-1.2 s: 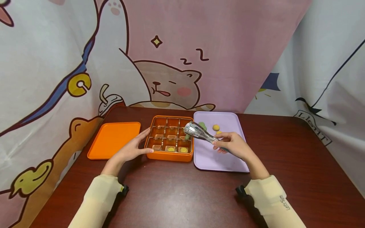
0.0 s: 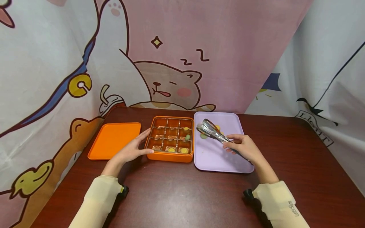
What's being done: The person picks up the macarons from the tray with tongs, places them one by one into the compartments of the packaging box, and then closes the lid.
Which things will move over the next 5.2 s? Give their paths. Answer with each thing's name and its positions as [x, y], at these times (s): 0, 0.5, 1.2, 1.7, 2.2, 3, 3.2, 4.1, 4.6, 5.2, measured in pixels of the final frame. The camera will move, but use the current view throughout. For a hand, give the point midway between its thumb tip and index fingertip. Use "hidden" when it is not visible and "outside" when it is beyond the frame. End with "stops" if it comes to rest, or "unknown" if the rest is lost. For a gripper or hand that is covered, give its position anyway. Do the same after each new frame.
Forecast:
metal tongs: [216, 133] [217, 135] [216, 137] [216, 140] [216, 141] [217, 136] [216, 134] [206, 131] [196, 131] [189, 134]
green macaron: [204, 136] [204, 136] [204, 136] [204, 136] [204, 134] [205, 129] [204, 127] [195, 125] [184, 124] [177, 127]
right hand: [228, 143] [230, 144] [230, 146] [230, 148] [230, 148] [230, 145] [230, 143] [220, 140] [209, 139] [202, 140]

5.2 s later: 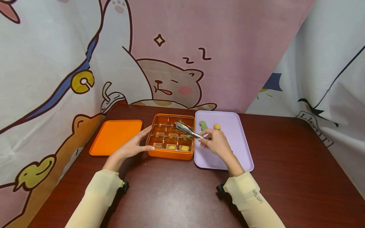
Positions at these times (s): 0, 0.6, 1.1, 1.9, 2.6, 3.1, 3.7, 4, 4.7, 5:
metal tongs: [190, 132] [186, 132] [186, 132] [193, 129] [207, 128] [222, 130] [232, 136] stops
green macaron: [179, 125] [175, 127] [175, 127] [172, 135] stops
right hand: [203, 138] [200, 139] [200, 139] [205, 137] [218, 135] [234, 138] [245, 144] stops

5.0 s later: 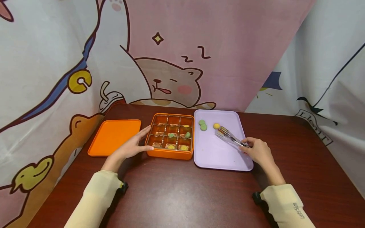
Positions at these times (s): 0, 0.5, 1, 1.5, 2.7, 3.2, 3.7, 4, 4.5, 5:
metal tongs: [231, 137] [231, 138] [229, 136] [227, 132] [210, 125] [202, 123] [193, 122] [190, 122] [188, 122] [186, 122]
yellow macaron: [220, 132] [220, 132] [219, 130] [215, 126] [198, 118] [190, 117] [181, 116] [179, 116] [177, 117] [175, 118]
right hand: [245, 146] [245, 145] [244, 144] [241, 141] [222, 132] [213, 130] [204, 128] [201, 128] [198, 128] [197, 128]

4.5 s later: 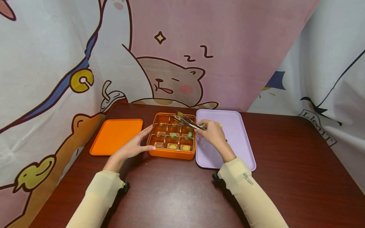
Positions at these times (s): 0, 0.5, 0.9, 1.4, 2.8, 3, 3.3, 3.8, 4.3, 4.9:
metal tongs: [190, 122] [188, 122] [189, 122] [196, 121] [228, 127] [229, 128] [230, 129] [230, 131] [230, 131] [228, 129]
yellow macaron: [179, 117] [177, 118] [176, 126] stops
right hand: [200, 128] [199, 128] [200, 127] [206, 126] [240, 135] [241, 136] stops

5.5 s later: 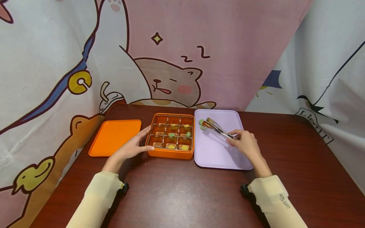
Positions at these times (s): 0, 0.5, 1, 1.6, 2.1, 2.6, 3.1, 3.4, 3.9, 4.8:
metal tongs: [218, 129] [211, 129] [201, 130] [181, 134] [171, 139] [170, 139] [169, 137] [176, 132] [204, 127] [214, 133]
yellow macaron: [207, 122] [199, 122] [189, 123] [168, 129] [157, 135] [157, 136] [157, 146] stops
right hand: [232, 137] [224, 137] [213, 137] [196, 140] [184, 143] [183, 144] [183, 143] [190, 140] [215, 134] [226, 142]

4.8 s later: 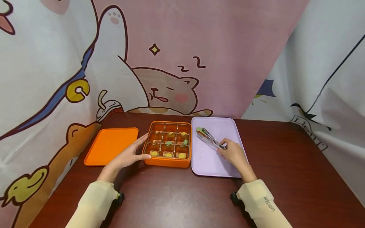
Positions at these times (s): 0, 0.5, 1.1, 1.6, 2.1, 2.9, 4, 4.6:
metal tongs: [211, 139] [211, 139] [200, 136] [176, 137] [167, 137] [197, 125] [209, 134] [204, 129]
green macaron: [201, 134] [201, 132] [190, 130] [164, 131] [155, 133] [156, 142] stops
green macaron: [199, 129] [199, 129] [199, 129] [199, 129] [199, 129] hidden [201, 128] [195, 122]
right hand: [223, 148] [222, 148] [212, 145] [189, 145] [179, 143] [207, 133] [220, 142] [215, 137]

